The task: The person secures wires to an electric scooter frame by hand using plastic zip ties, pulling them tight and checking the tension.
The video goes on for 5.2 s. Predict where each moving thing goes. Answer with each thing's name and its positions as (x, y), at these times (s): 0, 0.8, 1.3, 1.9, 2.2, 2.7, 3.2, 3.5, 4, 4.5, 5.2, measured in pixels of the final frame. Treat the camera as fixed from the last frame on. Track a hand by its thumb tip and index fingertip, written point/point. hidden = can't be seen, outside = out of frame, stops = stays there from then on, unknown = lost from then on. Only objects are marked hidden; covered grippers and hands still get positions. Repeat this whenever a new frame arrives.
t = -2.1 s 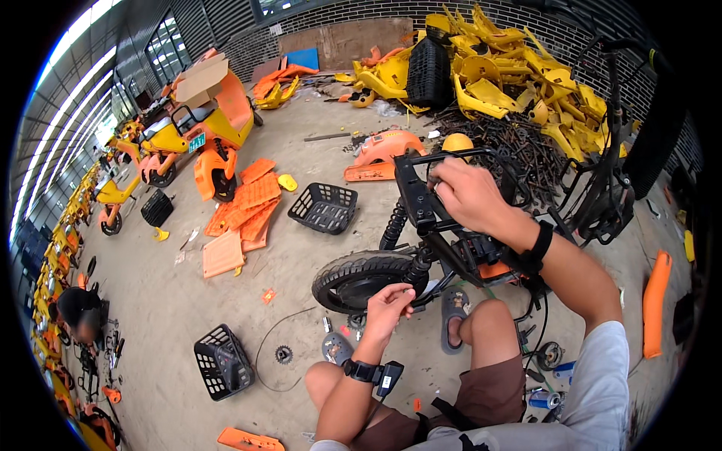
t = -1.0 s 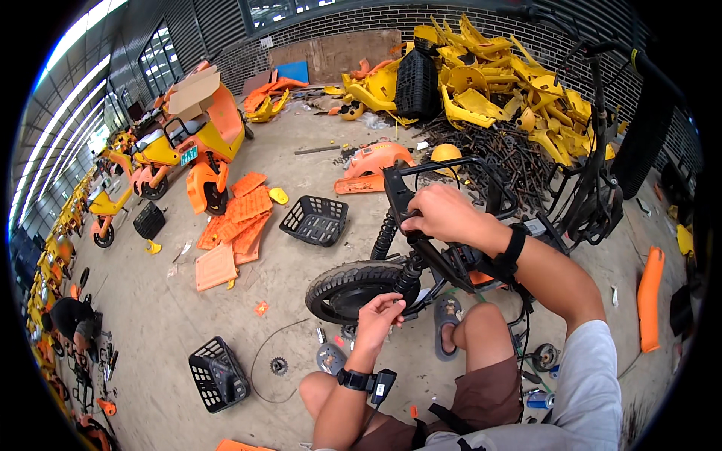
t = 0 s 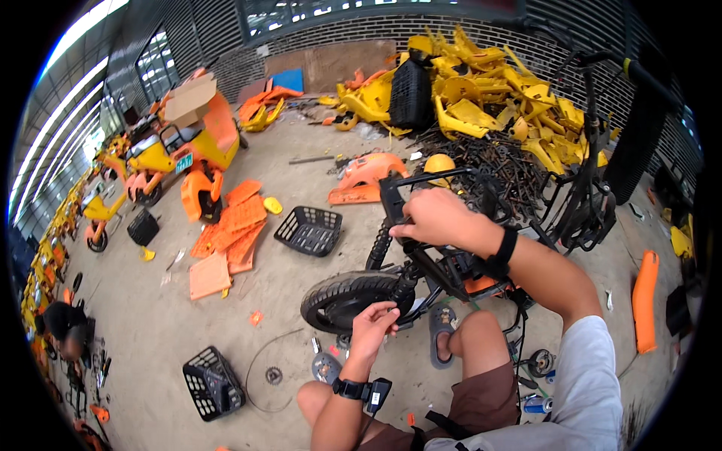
dark metal socket wrench: (403, 228) (405, 225) (407, 223) (393, 226) (387, 228) (387, 222) (390, 222) stops
right hand: (396, 236)/(413, 225) (404, 240)/(409, 224) (400, 237)/(405, 222) (401, 238)/(406, 228) (394, 236)/(404, 227) (394, 234)/(401, 224) (387, 235)/(391, 225) (390, 232)/(389, 220) (396, 237)/(403, 225) stops

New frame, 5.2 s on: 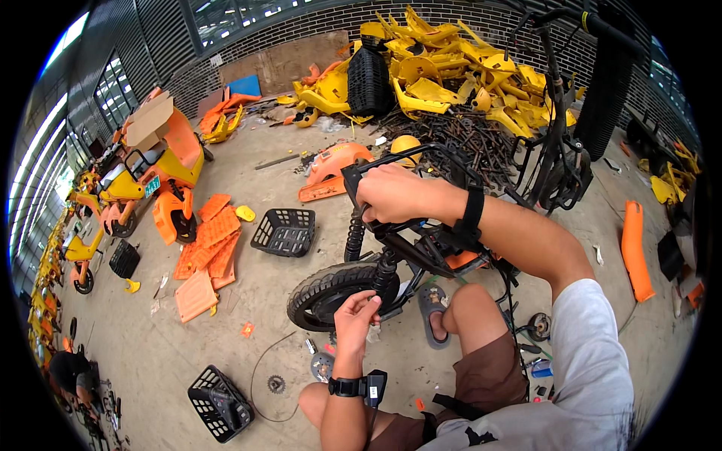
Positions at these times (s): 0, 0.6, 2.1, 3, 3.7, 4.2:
dark metal socket wrench: (362, 210) (379, 219) (375, 212) (413, 302) (411, 320) (410, 319)
small metal bolt: hidden hidden hidden (356, 305) (378, 310) (377, 309)
left hand: (377, 299)/(375, 293) (367, 292)/(379, 291) (361, 292)/(373, 291) (345, 303)/(358, 296) (376, 311)/(376, 305) (375, 312)/(376, 307)
right hand: (371, 220)/(372, 210) (380, 224)/(375, 217) (370, 222)/(375, 210) (389, 288)/(380, 288) (384, 310)/(378, 307) (384, 307)/(379, 310)

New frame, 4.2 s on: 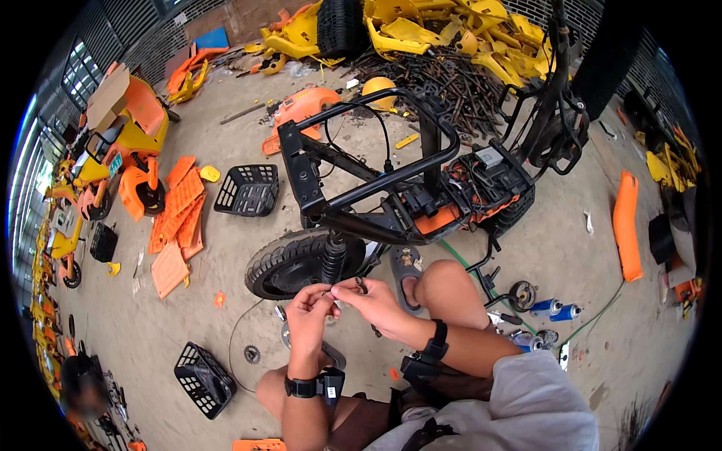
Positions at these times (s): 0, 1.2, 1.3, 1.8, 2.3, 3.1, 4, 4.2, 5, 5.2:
dark metal socket wrench: (368, 304) (375, 255) (375, 254) (370, 252) (372, 250) (373, 255) (367, 281) (376, 268) (388, 266) (395, 262)
small metal bolt: (331, 292) (333, 252) (333, 252) hidden hidden hidden (343, 288) (341, 276) hidden hidden
left hand: (329, 294)/(330, 288) (327, 257)/(325, 252) (326, 257)/(323, 251) (325, 261)/(327, 257) (324, 274)/(325, 272) (335, 292)/(335, 287) (334, 284)/(341, 299) (330, 275)/(338, 281) (344, 242)/(350, 251) (341, 240)/(356, 246)
right hand: (337, 291)/(333, 292) (344, 251)/(349, 241) (344, 250)/(349, 240) (341, 242)/(346, 244) (340, 246)/(346, 244) (345, 243)/(344, 244) (350, 295)/(353, 286) (350, 275)/(348, 273) (363, 266)/(359, 267) (369, 259)/(363, 261)

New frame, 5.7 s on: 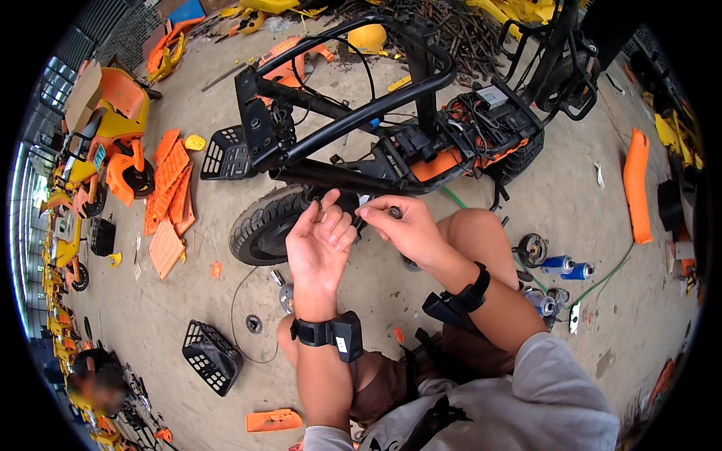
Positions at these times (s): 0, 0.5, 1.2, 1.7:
dark metal socket wrench: (397, 219) (407, 229) (406, 233) hidden
right hand: (364, 212)/(359, 213) (378, 197)/(371, 199) (384, 197)/(374, 202) unknown

